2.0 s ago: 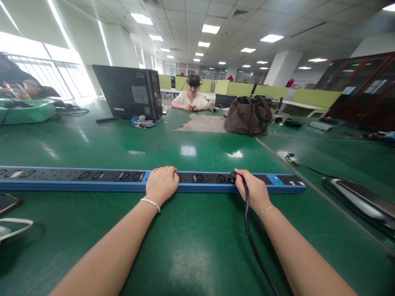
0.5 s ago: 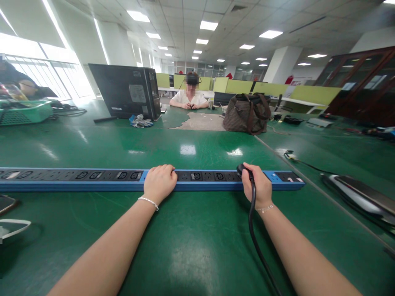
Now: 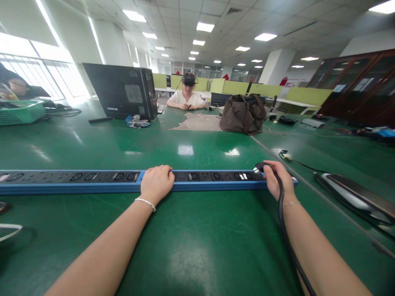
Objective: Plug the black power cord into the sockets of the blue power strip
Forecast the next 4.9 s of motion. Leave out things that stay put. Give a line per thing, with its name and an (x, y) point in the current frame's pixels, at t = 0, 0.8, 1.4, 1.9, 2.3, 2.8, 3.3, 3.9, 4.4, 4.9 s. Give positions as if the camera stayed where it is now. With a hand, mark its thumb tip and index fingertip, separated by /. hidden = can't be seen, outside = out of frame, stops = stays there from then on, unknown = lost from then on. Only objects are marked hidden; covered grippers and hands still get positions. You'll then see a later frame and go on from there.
black power cord with plug: (262, 167) (264, 172) (260, 173) (262, 174) (261, 173) (261, 174) (295, 167) (273, 173) stops
right hand: (264, 167)/(263, 162) (266, 172)/(263, 169) (262, 174)/(259, 169) (263, 175)/(260, 171) (263, 175)/(260, 171) (262, 176)/(260, 171) (303, 168)/(300, 161) (276, 173)/(272, 170) (273, 175)/(271, 171) (272, 176)/(271, 171)

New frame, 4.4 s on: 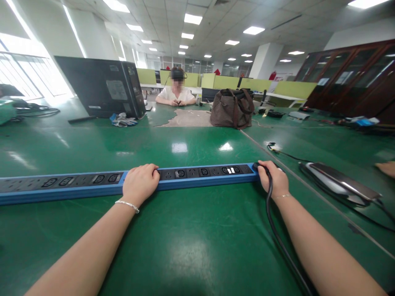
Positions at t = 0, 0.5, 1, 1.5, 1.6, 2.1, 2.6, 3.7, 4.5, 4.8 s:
black power cord with plug: (258, 166) (257, 166) (257, 167) (260, 167) (258, 167) (258, 168) (257, 169) (266, 167) (249, 165) (249, 165)
right hand: (259, 168)/(257, 163) (259, 169)/(257, 163) (258, 169)/(256, 164) (266, 165)/(257, 163) (258, 165)/(256, 165) (257, 165)/(256, 165) (256, 164)/(258, 165) (269, 163)/(267, 172) (249, 162)/(247, 163) (249, 162)/(247, 163)

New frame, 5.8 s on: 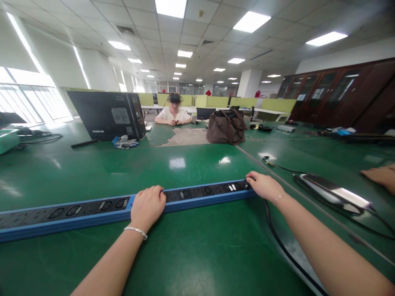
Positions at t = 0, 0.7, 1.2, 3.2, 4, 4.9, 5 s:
black power cord with plug: (249, 182) (247, 182) (249, 183) hidden (222, 186) stops

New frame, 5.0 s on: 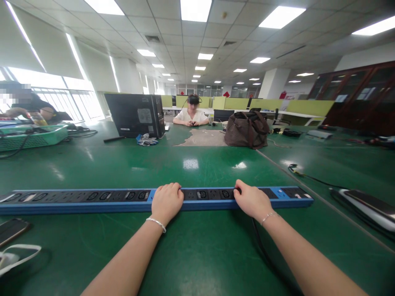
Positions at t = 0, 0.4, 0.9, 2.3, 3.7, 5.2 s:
black power cord with plug: (238, 192) (238, 191) (240, 191) (237, 189) (187, 191) (187, 192)
right hand: (237, 190)/(236, 192) (237, 189)/(237, 191) (237, 190)/(236, 190) (238, 185)/(238, 186) (190, 189)/(188, 188) (189, 191)/(189, 189)

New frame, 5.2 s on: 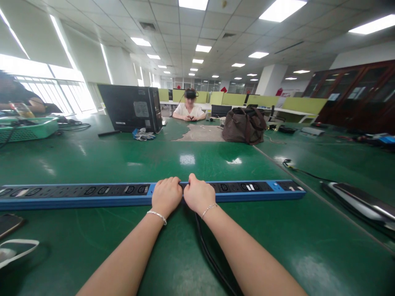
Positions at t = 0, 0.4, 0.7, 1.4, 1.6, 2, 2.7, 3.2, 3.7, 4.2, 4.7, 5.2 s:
black power cord with plug: (186, 187) (192, 189) (190, 188) (192, 189) (193, 189) (191, 189) (191, 187) (156, 164) (145, 181) (150, 185) stops
left hand: (177, 185)/(179, 185) (177, 185)/(179, 185) (176, 185)/(179, 184) (195, 186)/(191, 185) (195, 185)/(191, 185) (194, 183)/(189, 186) (194, 182)/(189, 184) (160, 159)/(154, 161) (150, 177)/(146, 180) (156, 182)/(151, 184) stops
right hand: (189, 186)/(188, 183) (200, 183)/(196, 187) (213, 192)/(208, 188) (201, 199)/(203, 182) stops

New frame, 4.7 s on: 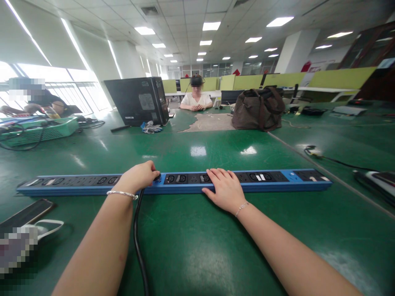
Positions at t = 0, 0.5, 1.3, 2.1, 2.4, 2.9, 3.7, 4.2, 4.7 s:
black power cord with plug: (155, 176) (156, 175) (158, 177) (150, 167) (141, 165) (114, 173) (119, 176) stops
left hand: (159, 173)/(155, 175) (161, 174)/(155, 175) (162, 175)/(157, 176) (154, 165)/(148, 167) (142, 162)/(138, 164) (116, 168)/(112, 171) (124, 174)/(120, 176) stops

